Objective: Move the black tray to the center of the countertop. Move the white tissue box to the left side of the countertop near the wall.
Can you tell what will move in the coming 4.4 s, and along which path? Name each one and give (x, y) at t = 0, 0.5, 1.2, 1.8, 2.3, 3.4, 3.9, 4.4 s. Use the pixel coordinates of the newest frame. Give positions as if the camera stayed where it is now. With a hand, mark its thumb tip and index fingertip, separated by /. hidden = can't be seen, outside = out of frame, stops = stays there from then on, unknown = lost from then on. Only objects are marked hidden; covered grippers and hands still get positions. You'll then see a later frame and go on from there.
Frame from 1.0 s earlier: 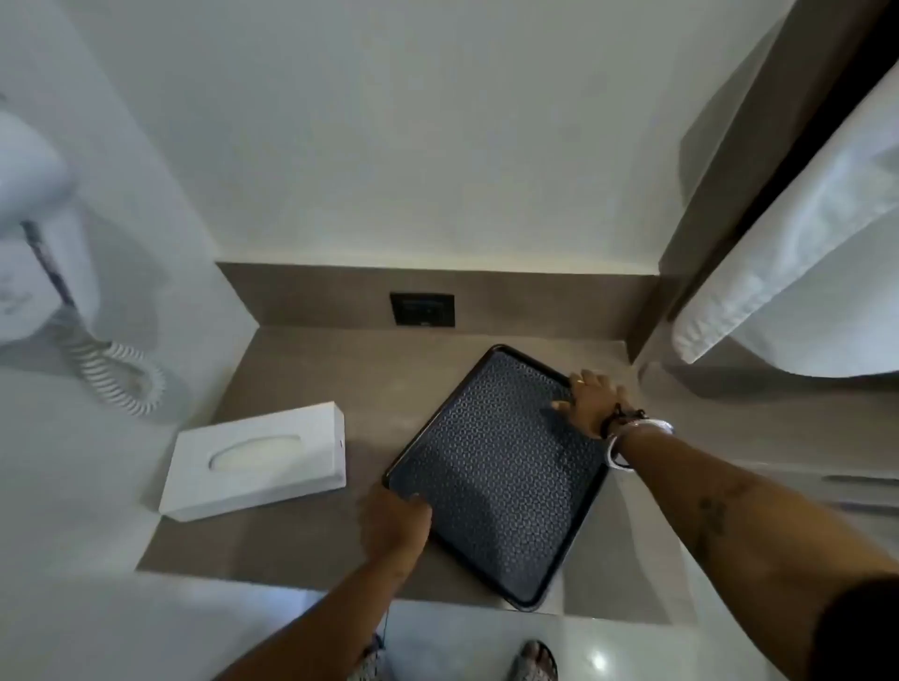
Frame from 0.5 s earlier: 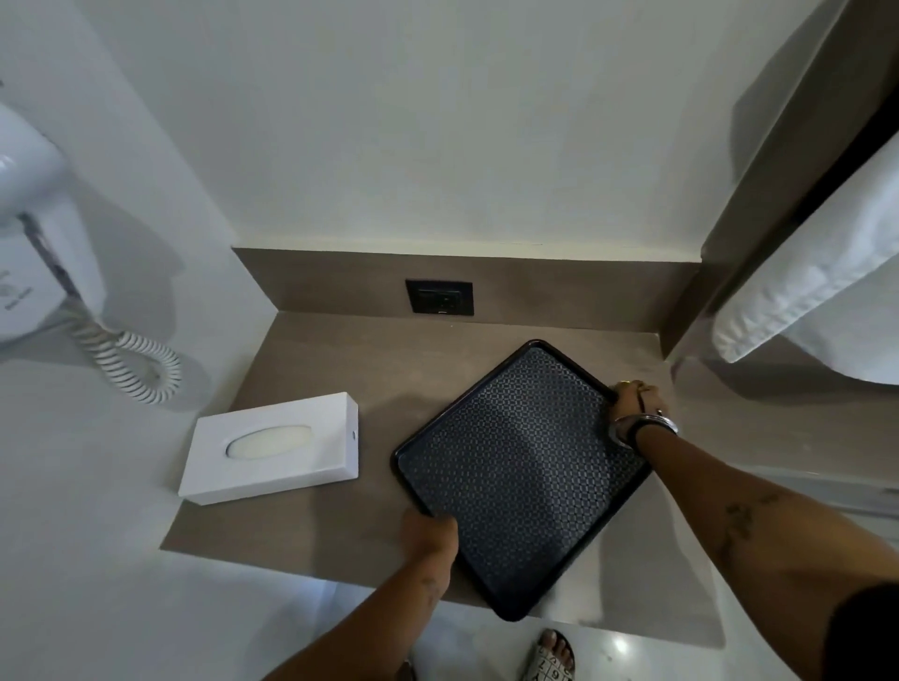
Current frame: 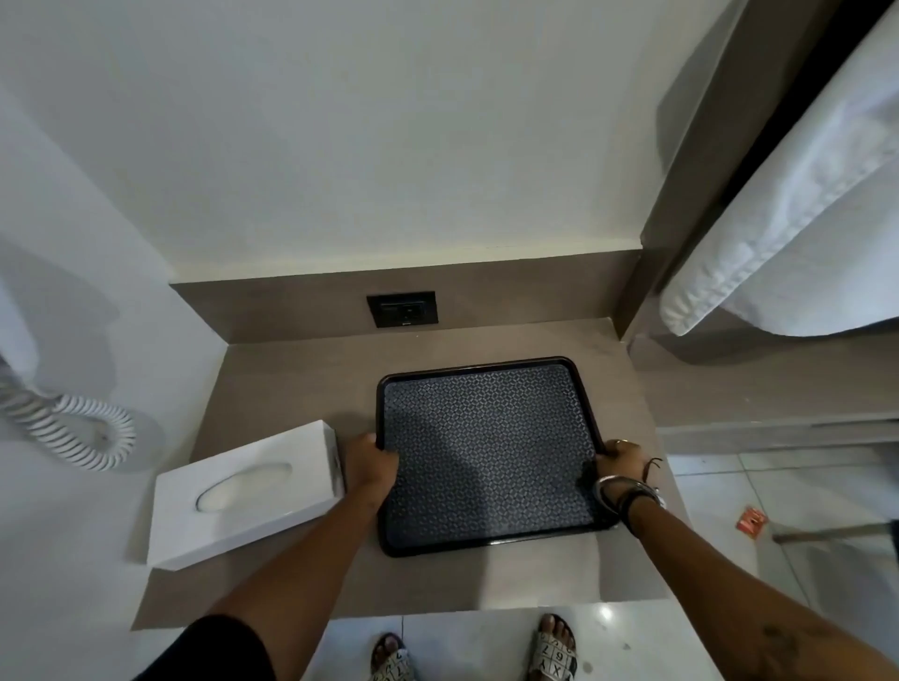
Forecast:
black rectangular tray: (490, 454) (483, 456) (489, 436) (482, 391) (480, 389) stops
white tissue box: (246, 493) (246, 493) (246, 493) (246, 493) (246, 493) (249, 483) (228, 418) (224, 423)
left hand: (391, 452)/(395, 461) (416, 451)/(392, 437) (471, 553)/(444, 501) (467, 492)/(439, 445) (457, 483)/(431, 433) (268, 527)/(258, 431) (272, 414)/(196, 388) (272, 409)/(203, 399)
right hand: (597, 469)/(594, 471) (590, 468)/(604, 469) (492, 548)/(517, 496) (489, 481)/(509, 439) (475, 483)/(494, 438) (342, 576)/(358, 501) (343, 571)/(358, 501) (347, 568)/(361, 503)

